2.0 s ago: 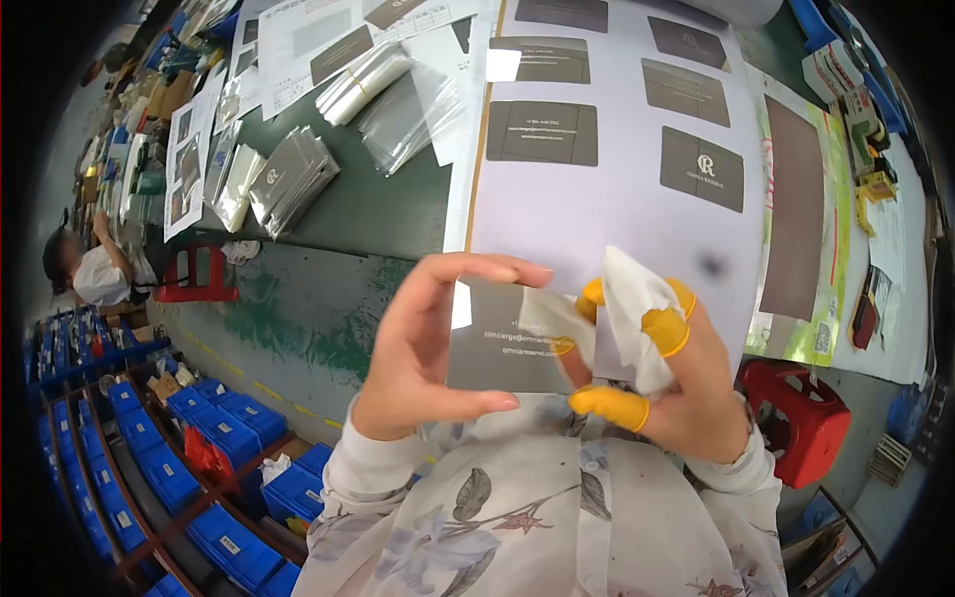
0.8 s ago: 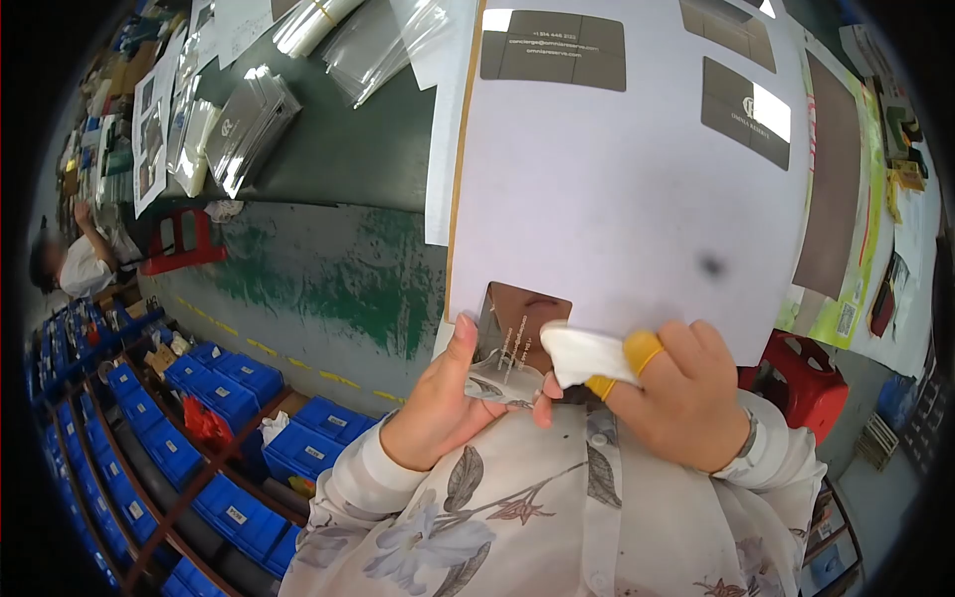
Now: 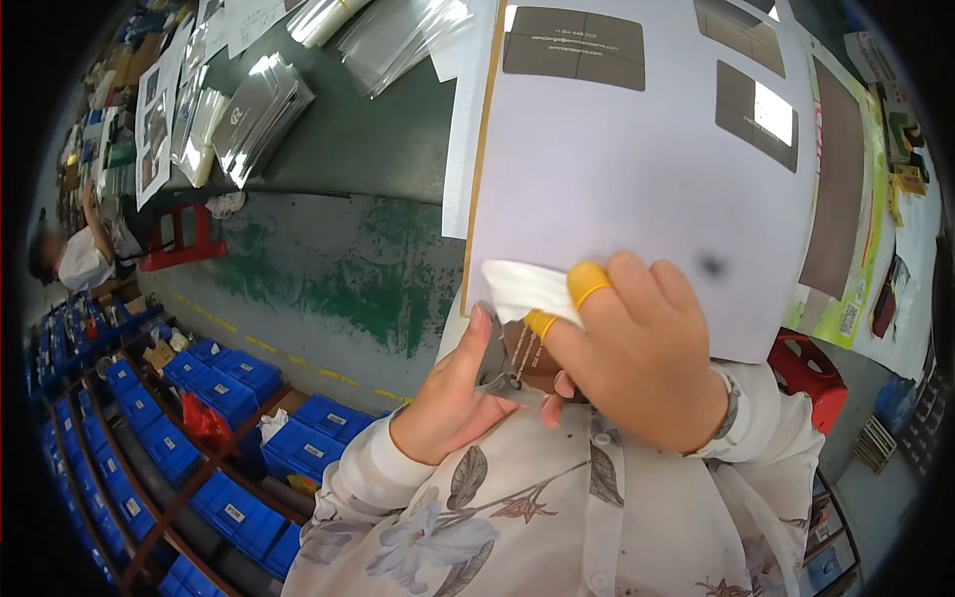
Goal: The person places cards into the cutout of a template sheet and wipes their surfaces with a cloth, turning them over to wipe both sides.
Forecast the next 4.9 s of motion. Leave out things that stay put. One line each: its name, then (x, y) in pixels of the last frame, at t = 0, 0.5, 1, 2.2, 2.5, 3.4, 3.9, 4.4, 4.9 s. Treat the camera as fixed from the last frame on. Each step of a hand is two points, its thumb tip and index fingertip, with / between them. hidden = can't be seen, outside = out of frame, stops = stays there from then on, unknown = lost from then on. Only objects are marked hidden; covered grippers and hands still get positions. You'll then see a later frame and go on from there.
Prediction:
white wiping cloth: (527, 290) (547, 293) (731, 292) (859, 271) (867, 265) (870, 277) (750, 361) (820, 271) (789, 255)
mirrored dark metal card: (522, 351) (530, 346) (520, 387) (741, 321) (737, 319) (732, 348) (628, 353) (266, 91) (253, 101)
clear plastic card sleeve: hidden hidden hidden (405, 28) (598, 283) (666, 330) (628, 353) (266, 91) (253, 101)
left hand: (468, 296)/(565, 318) (469, 296)/(567, 320) (435, 368)/(558, 356) outside/(368, 7) (593, 226)/(597, 211) (716, 397)/(707, 246) (659, 429)/(721, 299) (282, 91)/(251, 32) (523, 86)/outside
right hand: (566, 364)/(587, 354) (562, 360)/(587, 346) (688, 352)/(703, 294) (788, 413)/(831, 249) (798, 419)/(815, 236) (795, 437)/(824, 248) (639, 462)/(691, 359) (799, 300)/(804, 240) (764, 280)/(775, 231)

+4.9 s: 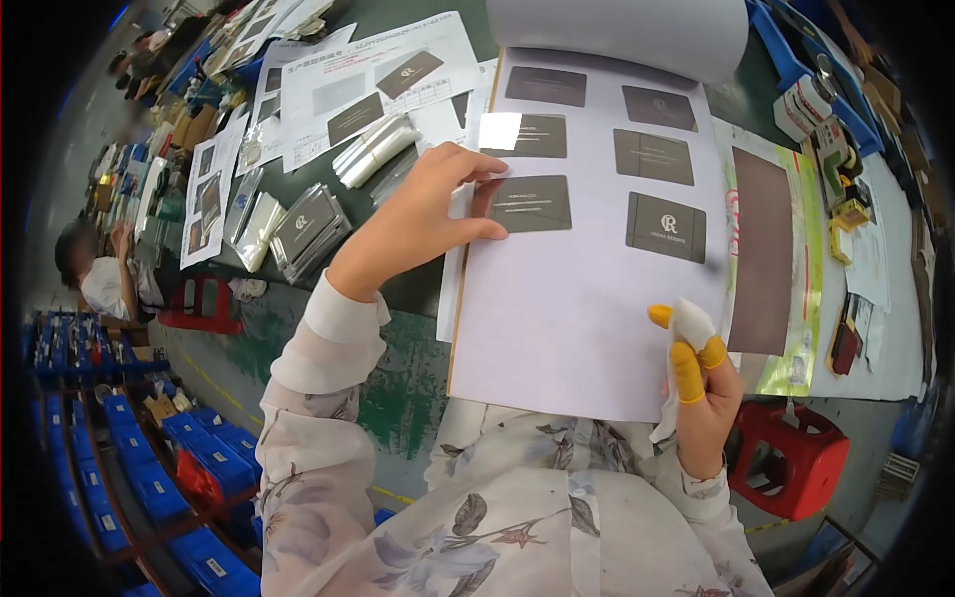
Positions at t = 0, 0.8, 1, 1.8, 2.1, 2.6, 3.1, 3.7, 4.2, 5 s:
white wiping cloth: (691, 328) (594, 340) (596, 392) (588, 343) (575, 356) (523, 330) (535, 387) (569, 394) (624, 380) (848, 250)
mirrored dark metal card: (530, 204) (541, 349) (541, 350) (541, 350) (542, 349) (532, 358) (541, 348) stops
left hand: (490, 237)/(503, 171) (504, 379)/(499, 298) (503, 382)/(495, 304) (504, 380)/(489, 297) (504, 379)/(484, 293) (503, 382)/(484, 293) (499, 390)/(489, 300) (497, 395)/(499, 310) (493, 380)/(490, 303) outside/(639, 550)
right hand: (671, 351)/(676, 313) (615, 375)/(625, 372) (611, 419)/(616, 411) (600, 386)/(606, 379) (593, 388)/(602, 389) (545, 366)/(554, 361) (554, 415)/(559, 410) (580, 427)/(590, 427) (635, 412)/(638, 400) (856, 262)/(853, 255)

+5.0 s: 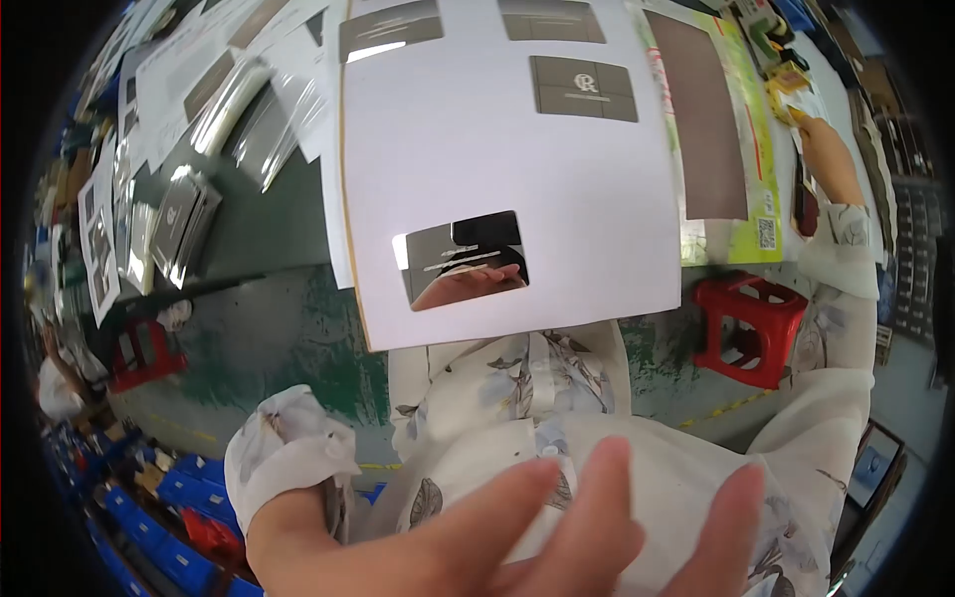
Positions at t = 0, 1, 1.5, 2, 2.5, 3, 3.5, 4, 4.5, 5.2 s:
white wiping cloth: (791, 113) (496, 299) (508, 280) (442, 250) (528, 297) (545, 242) (642, 201) (548, 277) (491, 267) (486, 252)
mirrored dark metal card: (463, 260) (463, 260) (461, 260) (456, 264) (461, 259) (462, 259) (482, 260) (427, 283) (421, 284) (422, 290)
left hand: (667, 585)/(684, 514) (364, 308)/(360, 263) (370, 305)/(366, 255) (402, 315)/(363, 245) (416, 322)/(372, 227) (447, 306)/(410, 192) (489, 298)/(500, 194) (413, 342)/(345, 242) (413, 340)/(350, 247) (415, 338)/(354, 252)
right hand: (802, 125)/(797, 119) (522, 330)/(531, 324) (542, 308)/(548, 299) (482, 281)/(481, 270) (546, 337)/(557, 329) (571, 285)/(583, 285) (649, 255)/(628, 211) (579, 312)/(556, 284) (523, 303)/(530, 298) (510, 299)/(517, 283)

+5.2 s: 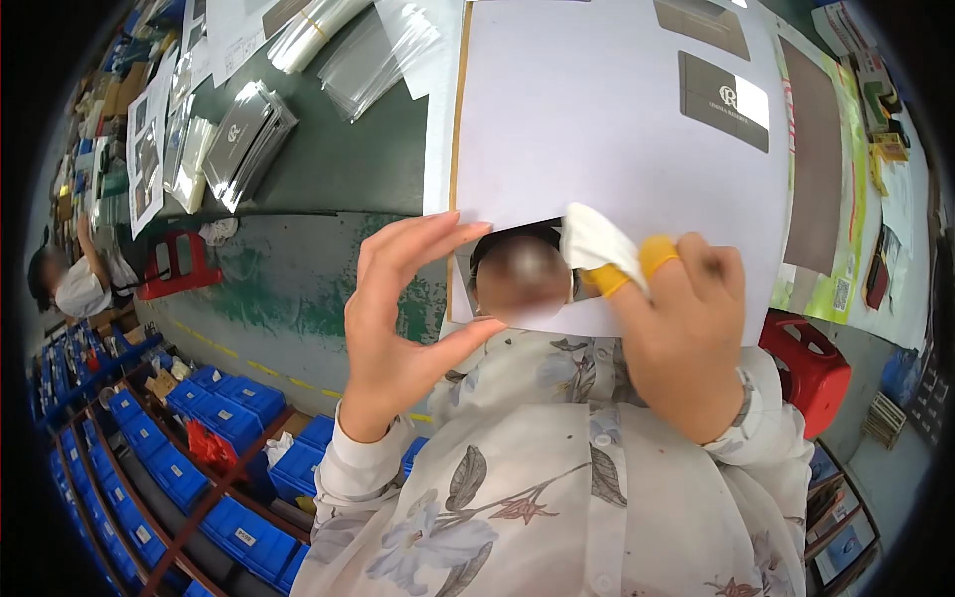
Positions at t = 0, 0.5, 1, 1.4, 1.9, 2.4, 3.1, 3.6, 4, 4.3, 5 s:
white wiping cloth: (598, 245) (557, 302) (585, 279) (521, 293) (528, 308) (695, 242) (706, 294) (700, 253) (687, 216) (521, 320) (576, 211)
mirrored dark metal card: (522, 270) (526, 269) (525, 267) (523, 261) (519, 262) (512, 280) (570, 371) (573, 308) (527, 258) stops
left hand: (500, 318)/(460, 214) (498, 316)/(463, 217) (499, 318)/(462, 218) (497, 320)/(453, 217) (496, 320)/(457, 217) (486, 338)/(457, 221) (526, 289)/(606, 326) (530, 414)/(431, 195) (506, 318)/(438, 188) (498, 316)/(441, 200) (503, 316)/(440, 205)
right hand: (610, 300)/(624, 287) (583, 352)/(585, 342) (609, 321)/(616, 312) (560, 328)/(576, 336) (569, 356)/(577, 347) (686, 303)/(674, 254) (651, 414)/(673, 251) (632, 372)/(668, 216) (645, 296)/(669, 227) (563, 365)/(580, 369) (604, 279)/(600, 245)

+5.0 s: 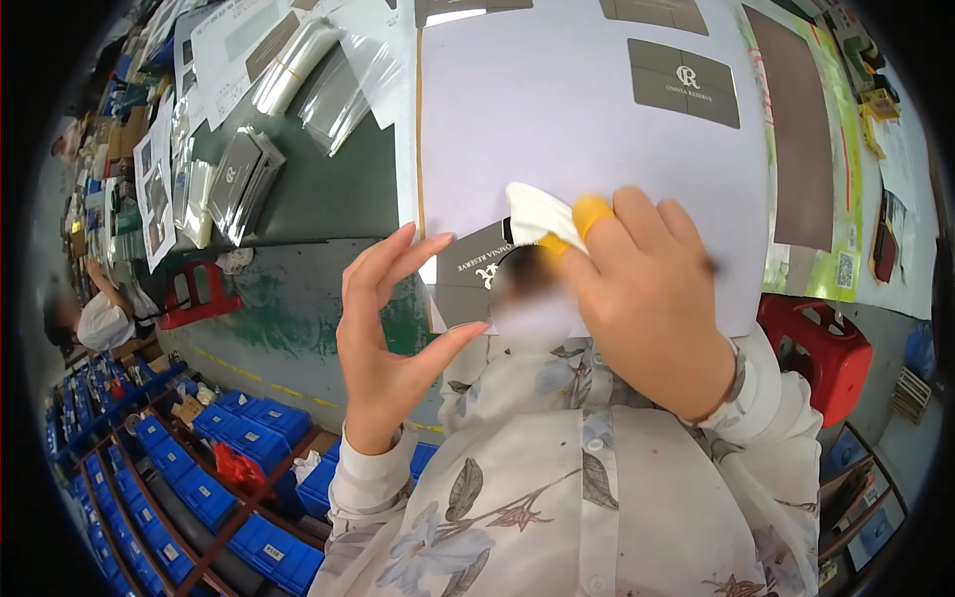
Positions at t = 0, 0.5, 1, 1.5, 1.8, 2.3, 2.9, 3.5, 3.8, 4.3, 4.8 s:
white wiping cloth: (540, 216) (507, 301) (472, 300) (572, 282) (613, 223) (583, 177) (590, 337) (640, 271) (631, 209) (628, 214) (628, 274)
mirrored dark metal card: (494, 273) (489, 269) (488, 271) (487, 272) (489, 273) (464, 279) (476, 405) (509, 322) (485, 284) (481, 280) (505, 323)
left hand: (483, 324)/(408, 226) (482, 327)/(413, 227) (483, 328)/(415, 228) (485, 327)/(415, 227) (481, 326)/(414, 224) (462, 336)/(392, 218) (434, 328)/(558, 316) (486, 392)/(395, 225) (478, 339)/(399, 217) (473, 340)/(384, 215) (528, 394)/(530, 213)
right hand: (576, 280)/(567, 247) (550, 345)/(561, 339) (519, 336)/(526, 332) (600, 336)/(596, 318) (628, 288)/(621, 259) (609, 253)/(584, 223) (588, 446)/(532, 307) (595, 371)/(589, 234) (630, 273)/(619, 224) (638, 278)/(624, 245) (593, 350)/(595, 235)

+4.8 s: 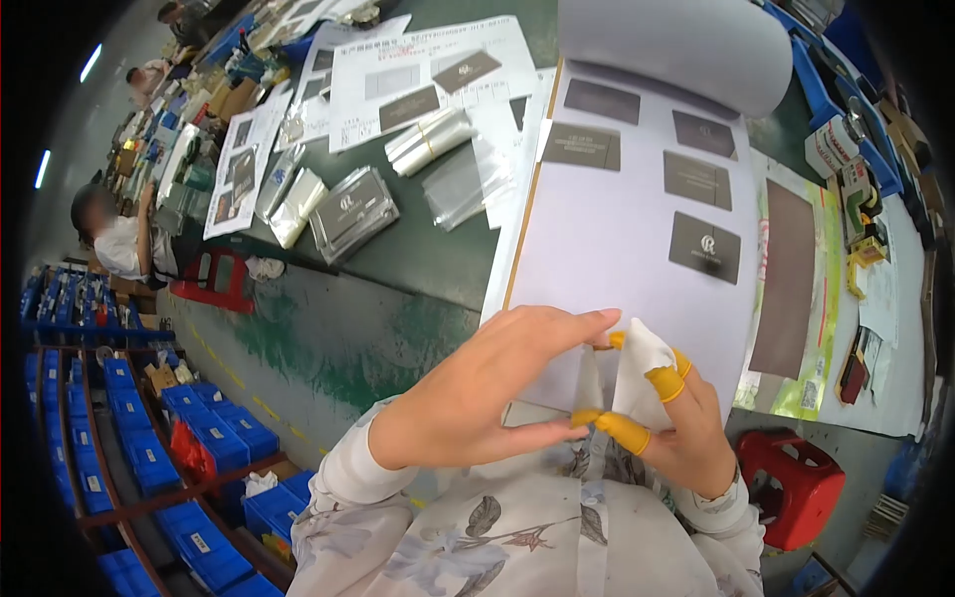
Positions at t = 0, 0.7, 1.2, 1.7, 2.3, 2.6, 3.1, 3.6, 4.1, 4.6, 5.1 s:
white wiping cloth: (642, 370) (713, 313) (692, 362) (727, 304) (669, 320) (654, 329) (635, 391) (690, 330) (706, 326) stops
mirrored dark metal card: (564, 384) (739, 358) (658, 365) (675, 310) (630, 337) (621, 345) (564, 367) (356, 190) (273, 242) stops
clear plastic card sleeve: hidden (495, 185) (490, 188) (574, 307) (593, 335) (616, 344) (564, 367) (356, 190) (273, 242) stops
left hand: (567, 434)/(613, 319) (470, 180)/(468, 172) (462, 173)/(463, 173) (554, 286)/(555, 279) (592, 327)/(597, 317) (586, 376)/(623, 313) (585, 403)/(615, 311) (376, 198)/(359, 151) (252, 340)/(376, 390) (480, 389)/(556, 399) (534, 412)/(566, 403)
right hand: (607, 420)/(629, 342) (752, 422)/(705, 306) (644, 404)/(687, 326) (698, 341)/(720, 292) (675, 365)/(675, 325) (662, 378)/(661, 331) (601, 432)/(612, 372) (669, 362)/(680, 312) (688, 351)/(700, 309) stops

